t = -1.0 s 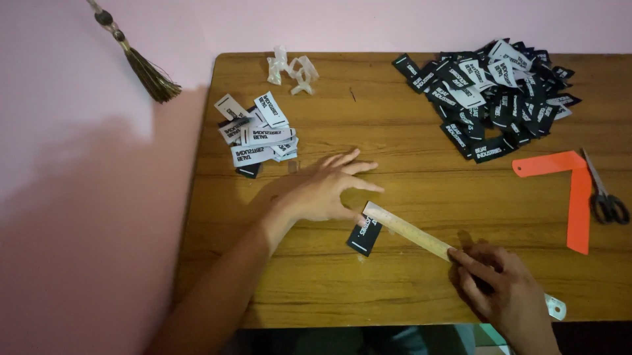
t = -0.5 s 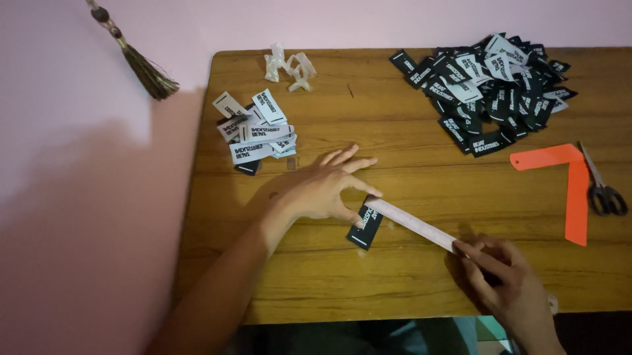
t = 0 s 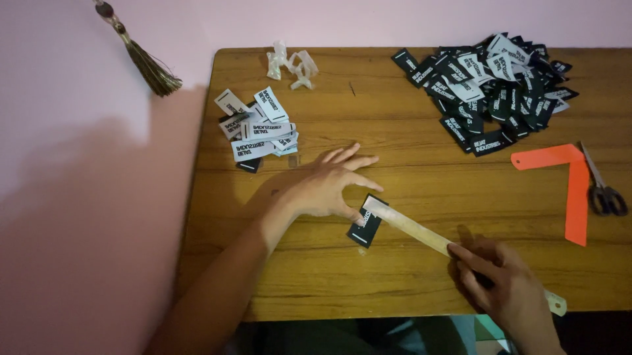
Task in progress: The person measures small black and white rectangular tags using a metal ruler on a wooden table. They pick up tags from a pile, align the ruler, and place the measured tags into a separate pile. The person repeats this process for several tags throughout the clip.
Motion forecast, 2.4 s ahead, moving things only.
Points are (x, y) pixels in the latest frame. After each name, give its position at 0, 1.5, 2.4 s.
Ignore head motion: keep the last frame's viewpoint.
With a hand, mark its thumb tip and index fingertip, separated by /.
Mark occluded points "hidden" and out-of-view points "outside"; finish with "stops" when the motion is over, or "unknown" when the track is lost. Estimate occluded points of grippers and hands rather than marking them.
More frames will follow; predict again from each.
metal ruler: (462, 253) (493, 240) (471, 233)
black tag with white lettering: (368, 221) (357, 169) hidden
left hand: (362, 226)/(383, 194) (360, 172)/(365, 167) (315, 117)/(304, 124)
right hand: (462, 270)/(452, 251) (494, 255)/(485, 237) (424, 108)/(420, 108)

